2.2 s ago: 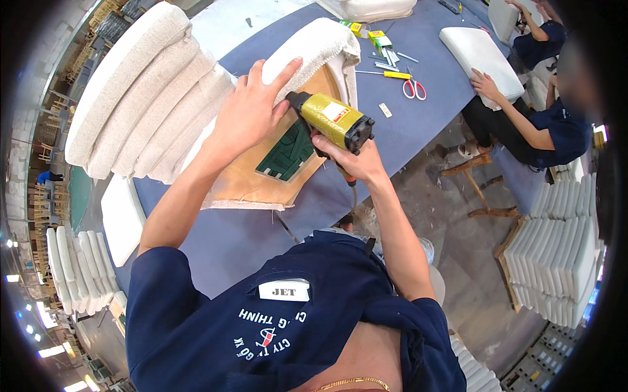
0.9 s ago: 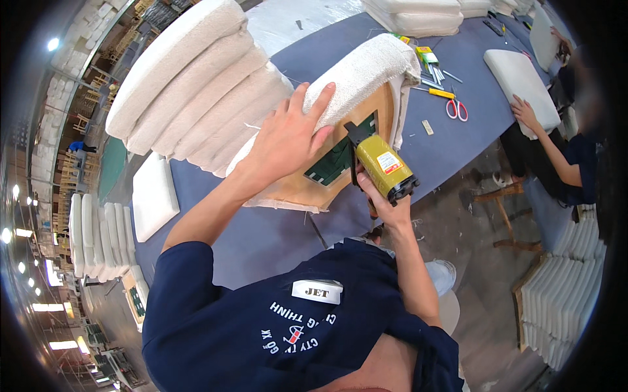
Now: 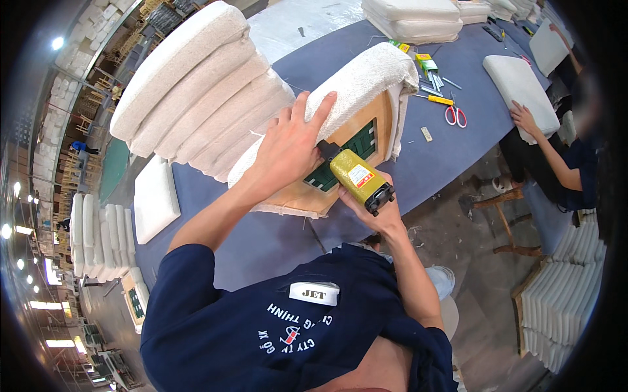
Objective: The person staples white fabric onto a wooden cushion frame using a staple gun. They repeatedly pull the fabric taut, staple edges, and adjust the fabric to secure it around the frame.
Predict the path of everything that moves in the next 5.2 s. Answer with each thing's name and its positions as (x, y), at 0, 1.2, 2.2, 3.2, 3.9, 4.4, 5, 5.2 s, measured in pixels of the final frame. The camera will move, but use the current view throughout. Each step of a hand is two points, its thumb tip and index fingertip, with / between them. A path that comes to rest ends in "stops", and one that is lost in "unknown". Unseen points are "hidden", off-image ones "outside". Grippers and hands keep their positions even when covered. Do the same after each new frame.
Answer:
white fabric cushion with wooden frame: (339, 122) (336, 123) (324, 139) (330, 129) (321, 135) (331, 131) (323, 134) (319, 135)
yellow and black staple gun: (355, 176) (346, 185) (336, 194) (314, 214) (321, 215) (307, 228) (300, 229) (302, 230)
left hand: (311, 148)/(332, 95) (303, 156)/(320, 113) (275, 130)/(285, 120) (279, 179)/(269, 122) (265, 161)/(263, 133) (271, 193)/(273, 146) (262, 200)/(261, 142) (262, 201)/(259, 142)
right hand: (338, 193)/(343, 174) (330, 197)/(335, 180) (320, 209)/(332, 188) (304, 229)/(307, 194) (310, 224)/(312, 199) (300, 242)/(300, 207) (293, 242)/(290, 211) (293, 246)/(289, 211)

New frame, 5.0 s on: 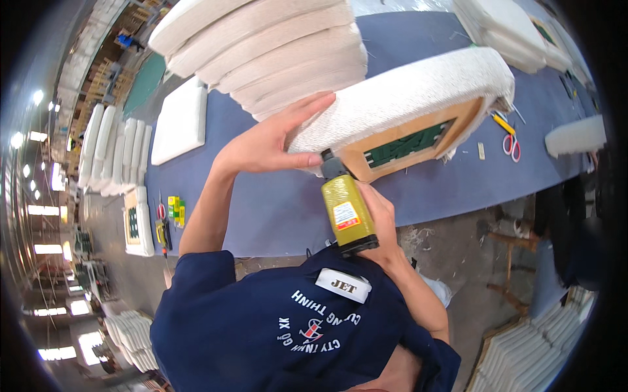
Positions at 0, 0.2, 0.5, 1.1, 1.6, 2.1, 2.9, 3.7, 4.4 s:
white fabric cushion with wooden frame: (407, 116) (402, 115) (403, 114) (431, 171) (508, 128) (548, 171) (455, 130) (478, 113) (478, 149)
yellow and black staple gun: (346, 209) (351, 210) (344, 210) (440, 207) (426, 198) stops
left hand: (314, 161)/(335, 98) (314, 163)/(331, 97) (308, 165)/(326, 93) (336, 190)/(355, 152) (427, 67)/(409, 19) (430, 68)/(437, 68) (304, 74)/(326, 62) (419, 82)/(441, 54) (391, 100)/(400, 85)
right hand: (334, 219)/(343, 185) (332, 224)/(341, 185) (329, 230)/(336, 184) (416, 217)/(422, 200) (438, 194)/(464, 180) (568, 144)/(588, 147) (530, 175)/(560, 175) (530, 142)/(546, 143) (532, 201)/(541, 191)

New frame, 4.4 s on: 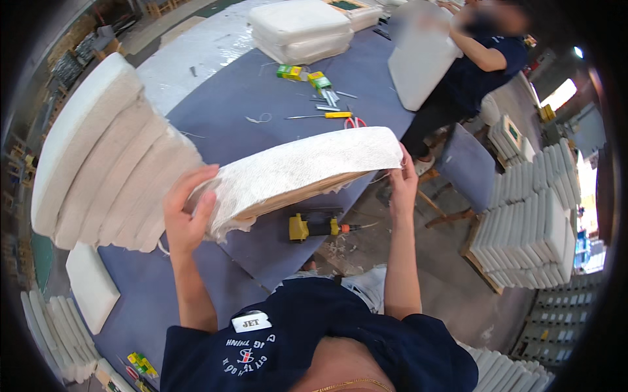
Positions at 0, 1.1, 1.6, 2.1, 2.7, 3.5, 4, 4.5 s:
white fabric cushion with wooden frame: (304, 176) (279, 183) (279, 175) (292, 166) (323, 167) (338, 157) (348, 145) (325, 140)
left hand: (214, 195)/(214, 176) (195, 184)/(205, 176) (220, 154)/(222, 156) (329, 111)/(315, 118) (402, 134)/(390, 134) (388, 151)/(376, 132) (379, 160)/(392, 127) (378, 175)/(382, 162)
right hand: (390, 162)/(395, 146) (412, 163)/(407, 157) (407, 138)/(402, 131) (393, 128)/(387, 124) (389, 155)/(384, 153) (382, 167)/(362, 167) (369, 157)/(360, 165) (330, 165)/(333, 162)

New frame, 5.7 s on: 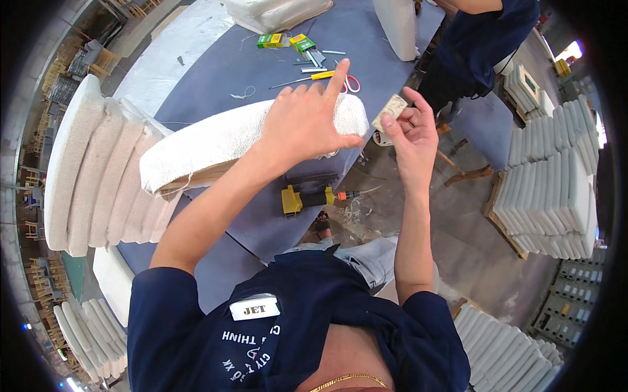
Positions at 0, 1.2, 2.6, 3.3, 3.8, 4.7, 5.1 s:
white fabric cushion with wooden frame: (250, 145) (247, 156) (260, 130) (253, 125) (252, 127) (262, 131) (269, 135)
yellow and black staple gun: (307, 197) (307, 197) (304, 204) (331, 171) (375, 114) (352, 155) (347, 163)
small flat beige rectangular piece: (390, 113) (345, 117) hidden hidden hidden hidden hidden
left hand: (355, 140)/(340, 62) (350, 145)/(337, 74) (358, 95)/(349, 61) (354, 81)/(342, 50) (337, 78)/(344, 36) (323, 62)/(320, 59) (339, 88)/(334, 56)
right hand: (384, 118)/(399, 92) (353, 142)/(358, 110) (304, 205)/(303, 188) (326, 179)/(335, 170) (357, 112)/(361, 107) (328, 155)/(332, 148) (324, 160)/(335, 150)

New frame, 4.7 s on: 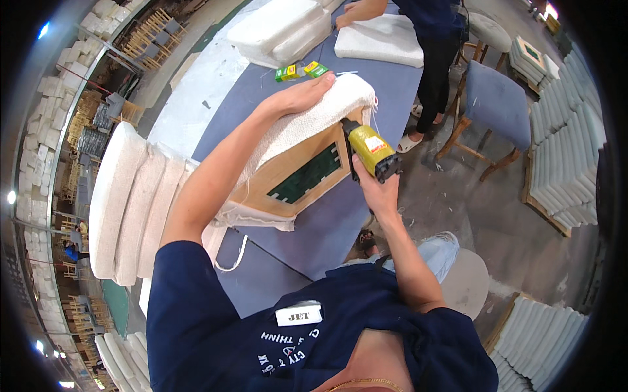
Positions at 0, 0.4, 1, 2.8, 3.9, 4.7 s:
yellow and black staple gun: (371, 150) (369, 163) (368, 163) (366, 158) (346, 179) (353, 157)
left hand: (334, 81)/(332, 80) (352, 100)/(343, 74) (354, 105)/(352, 80) (335, 123)/(347, 96) (299, 110)/(299, 98) (310, 132)/(327, 104)
right hand: (355, 161)/(358, 155) (353, 168)/(362, 157) (351, 175)/(369, 140) (352, 175)/(354, 164) (334, 196)/(338, 158) (337, 176)/(338, 160)

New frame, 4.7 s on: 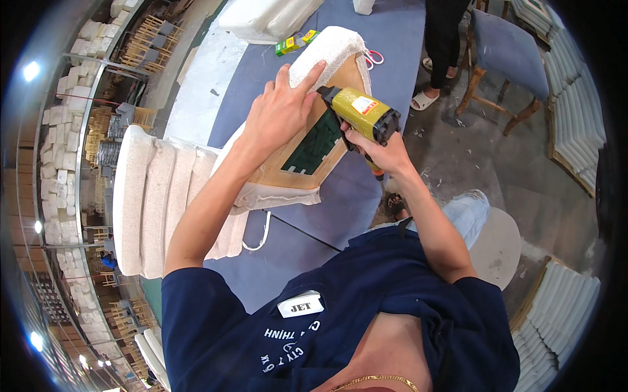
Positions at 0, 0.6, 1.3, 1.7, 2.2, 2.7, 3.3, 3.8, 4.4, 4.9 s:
white fabric cushion with wooden frame: (299, 122) (298, 127) (292, 130) (288, 128) (294, 130) (293, 130) (286, 123) (292, 122) (291, 120) (287, 126)
yellow and black staple gun: (360, 115) (347, 124) (347, 140) (340, 129) (344, 120) (328, 141) (321, 146) (332, 137) (319, 155) (316, 160)
left hand: (310, 95)/(321, 63) (301, 107)/(323, 63) (272, 89)/(270, 81) (286, 92)/(283, 72) (292, 111)/(302, 75) (284, 127)/(300, 76) (264, 100)/(266, 87) (280, 125)/(284, 87) (274, 138)/(284, 88) (246, 122)/(253, 109)
right hand: (345, 137)/(345, 119) (335, 146)/(334, 118) (337, 162)/(334, 120) (329, 148)/(327, 107) (330, 142)/(329, 129) (317, 164)/(315, 128) (312, 167)/(307, 128) (317, 162)/(316, 130) (309, 176)/(304, 136) (303, 182)/(296, 134)

